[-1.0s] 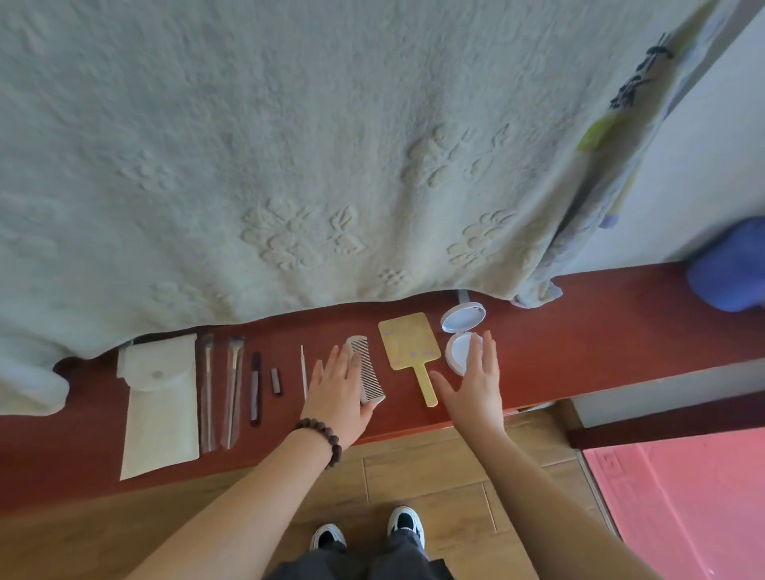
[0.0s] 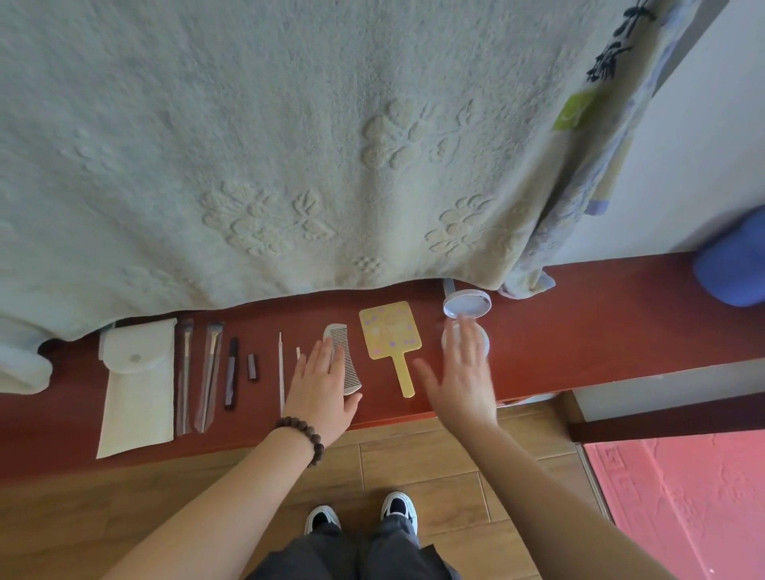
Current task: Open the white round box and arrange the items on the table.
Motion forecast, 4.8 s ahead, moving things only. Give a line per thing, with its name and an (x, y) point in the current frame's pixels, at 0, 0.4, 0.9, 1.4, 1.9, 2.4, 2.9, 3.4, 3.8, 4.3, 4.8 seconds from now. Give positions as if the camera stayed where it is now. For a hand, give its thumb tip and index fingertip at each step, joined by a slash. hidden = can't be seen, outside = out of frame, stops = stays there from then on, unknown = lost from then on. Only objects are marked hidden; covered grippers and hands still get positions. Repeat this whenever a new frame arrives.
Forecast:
yellow hand mirror: (392, 337) (394, 335) (419, 330) stops
white comb: (344, 358) (343, 350) (357, 349) (357, 349) (357, 349) (345, 346) (313, 345) stops
cream flap pouch: (139, 386) (139, 386) (139, 386) (139, 386) (139, 386) (139, 386) (139, 386) (139, 386) (140, 376) (153, 370) (150, 378)
slim makeup brush in clear sleeve: (184, 377) (184, 377) (184, 377) (184, 377) (184, 377) (184, 377) (184, 377) (184, 377) (169, 375) (165, 378) (152, 361)
wider makeup brush in clear sleeve: (209, 377) (209, 377) (209, 377) (209, 377) (209, 377) (209, 377) (209, 377) (209, 377) (193, 347) (177, 349) (140, 356)
black makeup pen: (231, 373) (231, 373) (231, 373) (231, 373) (212, 359) (242, 347) (231, 353) (184, 362) stops
short dark pen cap: (252, 367) (252, 367) (252, 367) (252, 367) (250, 365) (281, 353) (279, 355) (272, 356) stops
thin white makeup pencil: (281, 373) (281, 373) (281, 373) (281, 373) (276, 353) (314, 339) (310, 337) (308, 366) (308, 366) (308, 366) (294, 348)
small white pencil cap: (298, 353) (298, 353) (298, 353) (309, 350) (319, 347) (328, 344) (327, 345) (320, 348) stops
left hand: (362, 384)/(342, 341) (371, 395)/(352, 350) (359, 384)/(347, 348) (250, 403)/(243, 363) (261, 394)/(253, 354) (296, 383)/(284, 342) (296, 381)/(282, 343) (202, 408)/(193, 373) (182, 414)/(178, 373) (191, 411)/(193, 370) (223, 398)/(224, 365)
right hand: (416, 357)/(453, 317) (371, 383)/(388, 341) (395, 370)/(410, 334) (267, 395)/(276, 354) (267, 390)/(273, 354) (306, 376)/(315, 342) (304, 375)/(313, 340) (205, 393)/(216, 353) (187, 405)/(195, 364) (204, 403)/(214, 359) (290, 404)/(305, 363)

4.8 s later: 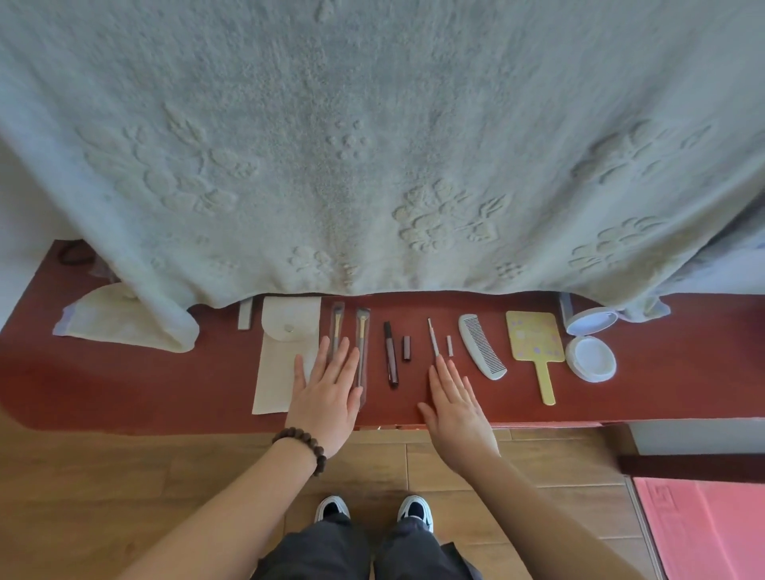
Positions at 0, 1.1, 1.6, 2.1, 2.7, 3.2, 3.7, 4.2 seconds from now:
slim makeup brush in clear sleeve: (336, 335) (336, 335) (336, 335) (336, 335) (336, 335) (332, 348) (320, 366) (320, 366)
wider makeup brush in clear sleeve: (362, 350) (362, 350) (362, 350) (362, 350) (362, 350) (359, 337) (355, 364) (355, 364)
black makeup pen: (390, 354) hidden hidden (393, 335) (389, 349) stops
left hand: (359, 381)/(354, 350) (410, 359)/(409, 326) (412, 359)/(405, 315) (407, 392)/(401, 350) (362, 384)/(349, 344) (318, 401)/(296, 357) (332, 387)/(307, 341) (376, 395)/(358, 343)
right hand: (422, 395)/(433, 358) (449, 353)/(448, 324) (443, 353)/(448, 316) (431, 384)/(434, 342) (411, 377)/(420, 331) (328, 409)/(321, 367) (367, 375)/(376, 328) (460, 387)/(482, 355)

